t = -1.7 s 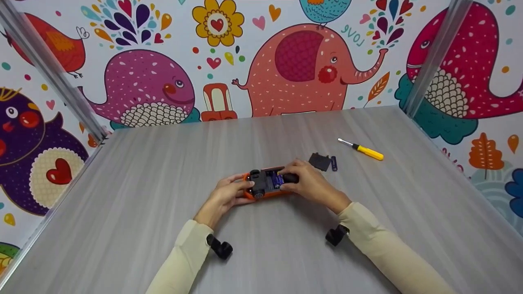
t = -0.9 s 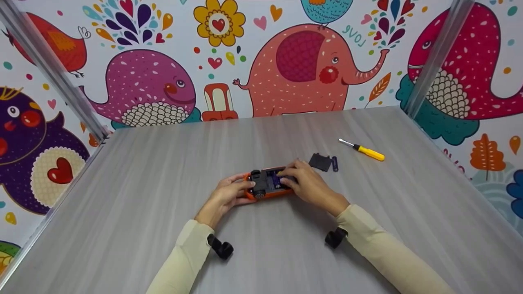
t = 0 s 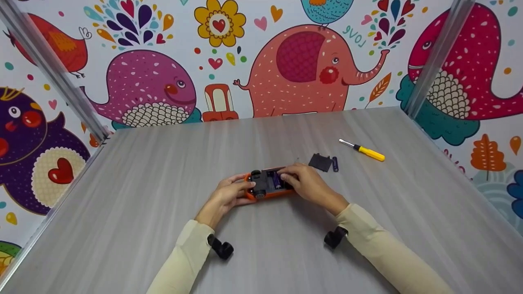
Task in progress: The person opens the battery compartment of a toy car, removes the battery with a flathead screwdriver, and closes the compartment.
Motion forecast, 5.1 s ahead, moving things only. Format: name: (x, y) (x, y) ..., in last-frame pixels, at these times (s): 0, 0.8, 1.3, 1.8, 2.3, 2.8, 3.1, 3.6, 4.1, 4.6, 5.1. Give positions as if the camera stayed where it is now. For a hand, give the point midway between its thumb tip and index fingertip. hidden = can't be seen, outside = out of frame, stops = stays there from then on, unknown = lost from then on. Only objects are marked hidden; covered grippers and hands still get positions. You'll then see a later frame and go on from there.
purple battery with yellow end: (281, 179) (282, 178) (282, 176) (284, 175) (284, 172) (297, 153) (313, 145) (333, 139) (343, 145) (347, 154) (347, 162)
right hand: (278, 178) (281, 179) (281, 175) (279, 177) (280, 172) (295, 151) (309, 141) (331, 134) (340, 140) (342, 149) (343, 156)

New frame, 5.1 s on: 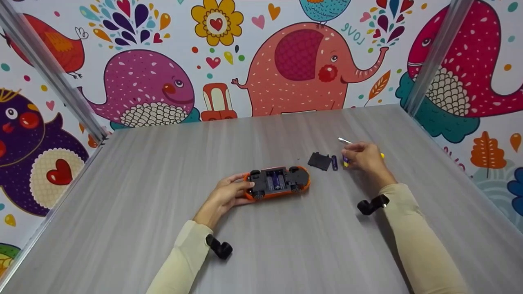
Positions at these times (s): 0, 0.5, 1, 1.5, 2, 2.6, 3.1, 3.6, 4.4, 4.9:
right hand: (342, 154) (340, 159) (337, 155) (319, 150) (301, 156) (283, 172) (276, 180) stops

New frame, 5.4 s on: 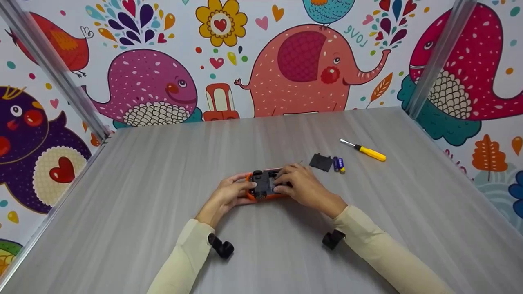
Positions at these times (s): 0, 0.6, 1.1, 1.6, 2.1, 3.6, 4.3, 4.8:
purple battery: (278, 183) (279, 185) (278, 180) (288, 161) (301, 150) (351, 136) (354, 147) (353, 155)
right hand: (273, 191) (274, 195) (272, 183) (281, 162) (300, 151) (348, 133) (352, 144) (351, 153)

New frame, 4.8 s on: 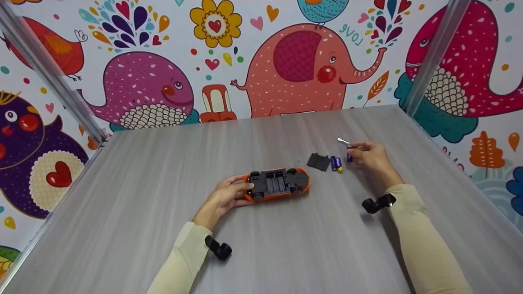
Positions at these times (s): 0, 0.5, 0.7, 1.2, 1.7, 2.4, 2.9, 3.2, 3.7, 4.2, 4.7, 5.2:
orange toy car: (276, 185) (276, 185) (276, 185) (276, 185) (276, 185) (267, 171) (266, 161) (267, 160) (272, 158) (276, 160) (278, 161) (277, 167)
purple battery: (350, 154) (346, 163) stops
left hand: (251, 184) (251, 184) (251, 184) (251, 184) (252, 184) (244, 176) (243, 172) (245, 171) (250, 171) (256, 176) (259, 178) (255, 172)
right hand: (348, 152) (344, 160) (344, 161) (344, 161) (342, 153) (318, 151) (301, 156) (295, 159) stops

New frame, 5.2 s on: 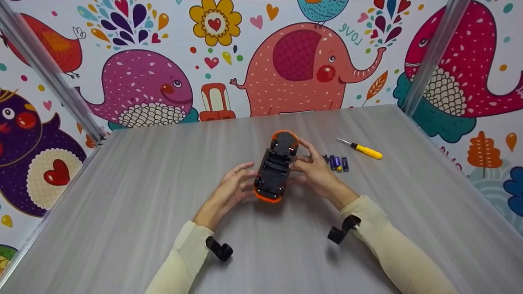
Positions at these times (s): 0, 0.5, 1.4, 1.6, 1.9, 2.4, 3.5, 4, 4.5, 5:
orange toy car: (276, 166) (274, 175) (273, 182) stops
black battery cover: (325, 158) (325, 158) (325, 158) (325, 158) (325, 158) (325, 158) (325, 158) (315, 161) stops
right hand: (294, 156) (288, 161) (284, 167) (283, 167) (282, 168) (284, 168) (314, 157) stops

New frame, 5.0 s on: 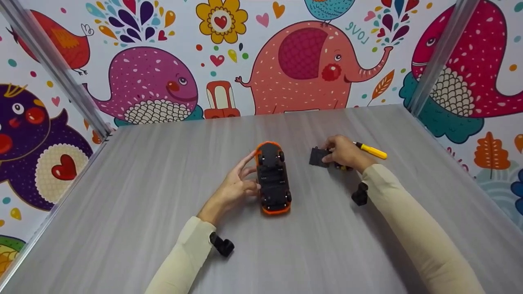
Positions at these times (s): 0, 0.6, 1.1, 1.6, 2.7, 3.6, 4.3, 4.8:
black battery cover: (320, 158) (320, 158) (317, 154) (309, 152) (283, 163) (274, 173) stops
right hand: (321, 159) (322, 158) (321, 154) (314, 152) (288, 159) (277, 168) stops

